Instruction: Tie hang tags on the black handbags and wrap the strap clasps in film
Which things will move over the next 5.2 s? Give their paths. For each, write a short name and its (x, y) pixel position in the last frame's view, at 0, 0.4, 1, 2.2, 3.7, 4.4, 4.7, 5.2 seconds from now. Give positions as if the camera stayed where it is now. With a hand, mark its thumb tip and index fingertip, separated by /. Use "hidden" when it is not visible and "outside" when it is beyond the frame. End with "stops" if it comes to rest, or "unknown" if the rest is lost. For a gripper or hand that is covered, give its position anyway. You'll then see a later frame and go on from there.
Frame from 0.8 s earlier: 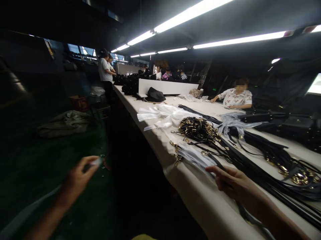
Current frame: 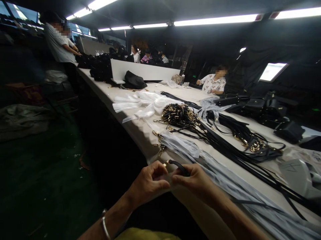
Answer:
translucent white film sleeve: (168, 179) (165, 174) (153, 177) (153, 180) (168, 193) (164, 195) (162, 192) (167, 187)
black strap with gold clasps: (181, 168) (175, 160) (177, 175) (173, 185) (176, 189) (179, 187) (176, 187) (183, 188)
left hand: (170, 185)/(167, 175) (164, 173)/(160, 181) (152, 173)/(156, 182) (155, 175)/(155, 184) (169, 187)/(167, 188) (170, 190)/(169, 188) (169, 188)/(168, 185) (167, 180)/(162, 183)
right hand: (171, 178)/(173, 182) (175, 162)/(178, 176) (182, 175)/(177, 192) (177, 184)/(176, 204) (174, 193)/(178, 198) (184, 183)/(186, 190) (179, 187)/(180, 194) (188, 187)/(191, 195)

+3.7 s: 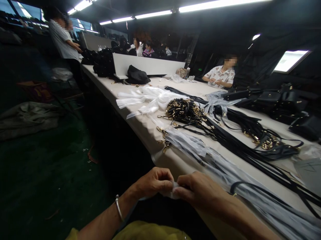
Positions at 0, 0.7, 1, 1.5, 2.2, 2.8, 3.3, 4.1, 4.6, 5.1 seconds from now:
translucent white film sleeve: (173, 191) (169, 192) (167, 189) (172, 185) (177, 183) (183, 187) (196, 197) (151, 175) (145, 178) (111, 182)
black strap with gold clasps: (182, 187) (185, 185) (181, 185) (189, 187) (194, 187) (198, 190) (204, 197) (227, 154) (216, 104) (155, 95)
left hand: (175, 185)/(172, 186) (176, 188)/(175, 185) (175, 186)/(173, 182) (172, 177)/(167, 180) (181, 185)/(178, 183) (189, 195)/(187, 192) (198, 203)/(196, 198) (154, 169)/(155, 173) (153, 164)/(157, 165) (146, 96)/(154, 108)
right hand: (179, 191)/(184, 196) (190, 182)/(192, 188) (185, 185)/(186, 193) (195, 186)/(197, 193) (202, 192)/(201, 197) (208, 192)/(207, 201) (204, 198)/(206, 202) unknown

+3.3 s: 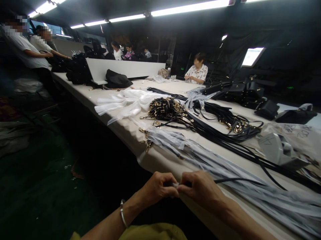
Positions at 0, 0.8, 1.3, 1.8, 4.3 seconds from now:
translucent white film sleeve: (176, 188) (134, 177) (125, 181) (67, 189) hidden
black strap with gold clasps: (183, 186) (202, 143) (177, 99) (90, 97) hidden
left hand: (177, 193)/(176, 189) (136, 171)/(140, 174) (132, 165)/(136, 166) (74, 99)/(99, 109) (165, 121)/(165, 123)

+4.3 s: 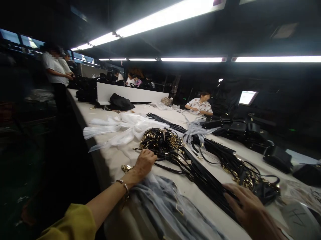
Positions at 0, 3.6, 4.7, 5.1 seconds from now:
black strap with gold clasps: hidden (188, 166) (133, 223) (117, 234)
right hand: (214, 187)/(212, 177) (192, 169)/(191, 172) outside (120, 229)/(129, 238)

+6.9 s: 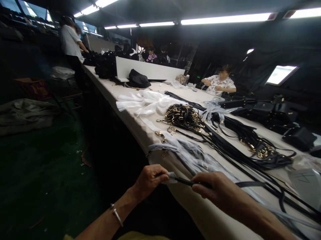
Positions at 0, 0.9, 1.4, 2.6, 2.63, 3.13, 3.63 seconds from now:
translucent white film sleeve: (170, 178) (179, 186) (185, 196) (173, 186) (168, 182) (129, 172) (123, 182)
black strap with gold clasps: (186, 181) (196, 186) (194, 199) (194, 188) (197, 182) (194, 174) (189, 161)
left hand: (169, 176)/(169, 178) (179, 189)/(181, 183) (191, 208)/(192, 196) (179, 182)/(170, 190) (173, 179)/(166, 186) (126, 172)/(124, 179) (141, 157)/(145, 160)
right hand: (194, 185)/(194, 191) (211, 194)/(214, 192) (198, 208)/(200, 205) (213, 185)/(219, 189) (222, 176)/(231, 184) unknown

